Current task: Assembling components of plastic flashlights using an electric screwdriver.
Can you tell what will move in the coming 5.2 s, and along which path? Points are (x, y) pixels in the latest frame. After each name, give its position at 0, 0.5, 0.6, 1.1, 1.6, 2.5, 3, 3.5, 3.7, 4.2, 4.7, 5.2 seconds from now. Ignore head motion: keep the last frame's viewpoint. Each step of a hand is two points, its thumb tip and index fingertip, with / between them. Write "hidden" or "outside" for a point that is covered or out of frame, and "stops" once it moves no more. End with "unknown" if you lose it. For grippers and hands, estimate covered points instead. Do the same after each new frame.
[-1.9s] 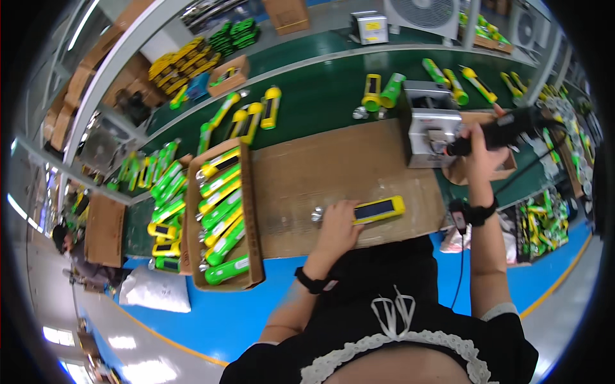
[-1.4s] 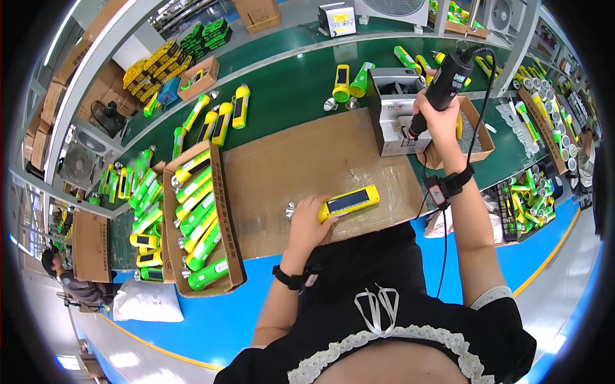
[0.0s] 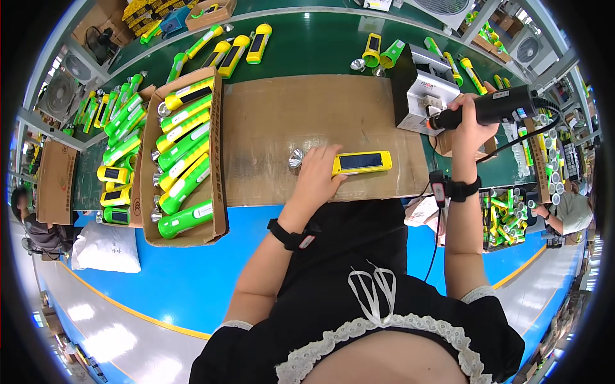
black electric screwdriver: (490, 108) (471, 77) (467, 93) (440, 143) (423, 142) (383, 140) (490, 127) (475, 86) (467, 84) (412, 118) (382, 109) (348, 89)
left hand: (344, 176)/(341, 149) (345, 177)/(341, 150) (345, 176)/(341, 148) (347, 175)/(343, 147) (348, 176)/(344, 148) (345, 173)/(345, 148) (339, 178)/(337, 143) (325, 181)/(333, 142) (330, 180)/(334, 143) (340, 181)/(338, 148) (338, 176)/(334, 140) (339, 166)/(330, 128)
right hand: (466, 97)/(484, 84) (452, 79)/(461, 63) (449, 92)/(457, 74) (402, 142)/(422, 111) (382, 140)/(402, 111) (342, 155)/(357, 129) (452, 114)/(474, 94) (452, 83)/(464, 77) (445, 89)/(456, 74) (370, 131)/(386, 95) (341, 128)/(352, 98) (330, 111)/(342, 83)

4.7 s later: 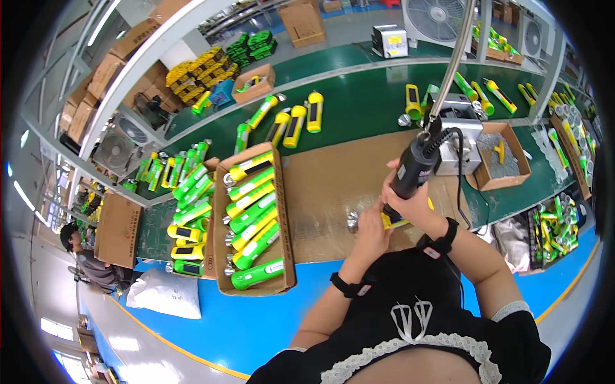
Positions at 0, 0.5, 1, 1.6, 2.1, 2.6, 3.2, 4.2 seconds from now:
black electric screwdriver: (415, 168) (386, 155) (547, 200) hidden hidden hidden hidden hidden
yellow-green solar flashlight: (396, 216) (396, 212) (380, 123) stops
yellow-green solar flashlight: (242, 138) (242, 138) (242, 138) (238, 147) (257, 134) stops
yellow-green solar flashlight: (262, 111) (262, 111) (262, 111) (262, 111) (270, 116) (255, 136) (264, 133) (264, 133)
yellow-green solar flashlight: (200, 154) (200, 154) (200, 154) (200, 154) (200, 154) (200, 154) (202, 170) (216, 148)
left hand: (391, 229)/(383, 199) (391, 220)/(378, 188) (382, 135)/(366, 122) (231, 157)/(223, 150) (264, 131)/(258, 118) (243, 148)/(242, 147) (200, 176)/(187, 183) (157, 200)/(156, 199)
right hand: (385, 191)/(390, 164) (375, 178)/(380, 151) (522, 193)/(536, 172) (390, 203)/(389, 202) (272, 193)/(269, 199) (225, 205)/(219, 216) (183, 204)/(176, 213) (153, 192)/(157, 196)

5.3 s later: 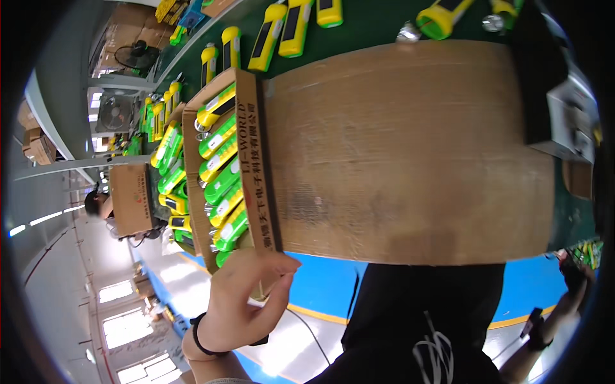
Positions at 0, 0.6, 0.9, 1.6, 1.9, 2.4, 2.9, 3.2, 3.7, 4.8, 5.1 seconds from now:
black electric screwdriver: hidden hidden hidden hidden hidden hidden hidden (580, 274) hidden hidden (584, 206)
yellow-green solar flashlight: (446, 12) (453, 8) outside (484, 6) stops
yellow-green solar flashlight: (330, 10) (330, 10) (330, 10) (400, 95) (447, 213) (462, 205) (462, 209) (461, 207) (456, 211) (462, 217) (464, 203)
left hand: (289, 273)/(289, 261) (429, 37)/(406, 13) (452, 22)/(422, 2) (420, 151)/(415, 105) (439, 262)/(461, 220) (485, 227)/(480, 194) (487, 227)/(481, 196) (491, 227)/(482, 190) (481, 225)/(478, 195) (479, 224)/(479, 197) (493, 219)/(487, 190)

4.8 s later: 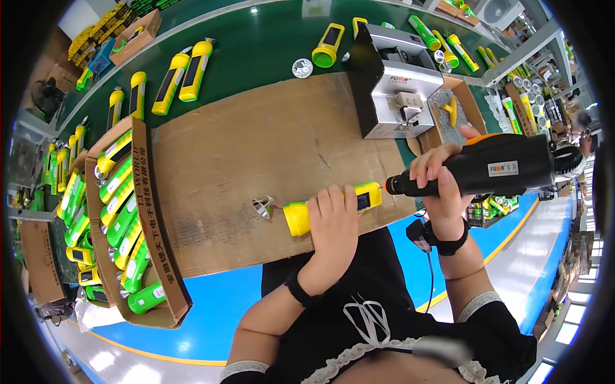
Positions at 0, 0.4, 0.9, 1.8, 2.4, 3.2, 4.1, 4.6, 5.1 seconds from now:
black electric screwdriver: (482, 167) (444, 153) (416, 116) (489, 81) (468, 171) (410, 167) (412, 178) (397, 184) (383, 170)
yellow-green solar flashlight: (333, 207) (333, 202) (331, 184) (335, 198) (328, 204) (335, 199) (317, 205) (317, 208) (320, 204)
left hand: (354, 211)/(343, 187) (367, 205)/(352, 182) (362, 190)/(343, 166) (325, 215)/(311, 192) (323, 214)/(305, 177) (332, 206)/(314, 169) (323, 209)/(306, 170) (325, 211)/(307, 171) (315, 210)/(307, 170)
right hand: (437, 167)/(460, 121) (413, 157)/(428, 128) (389, 127)/(398, 104) (461, 75)/(474, 51) (418, 184)/(431, 125) (365, 178)/(380, 138) (349, 191)/(370, 143) (338, 200)/(355, 157) (334, 190)/(353, 144)

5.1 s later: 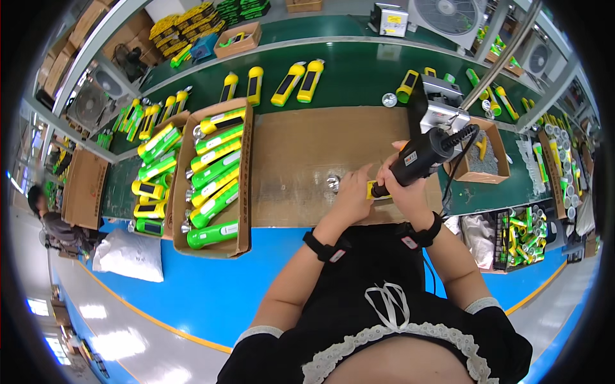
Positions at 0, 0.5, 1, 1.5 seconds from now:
black electric screwdriver: (417, 160) (491, 119) (469, 136) (421, 150)
right hand: (388, 169)/(402, 143) (469, 114)/(485, 102) (443, 139)/(454, 116) (390, 160)/(402, 132)

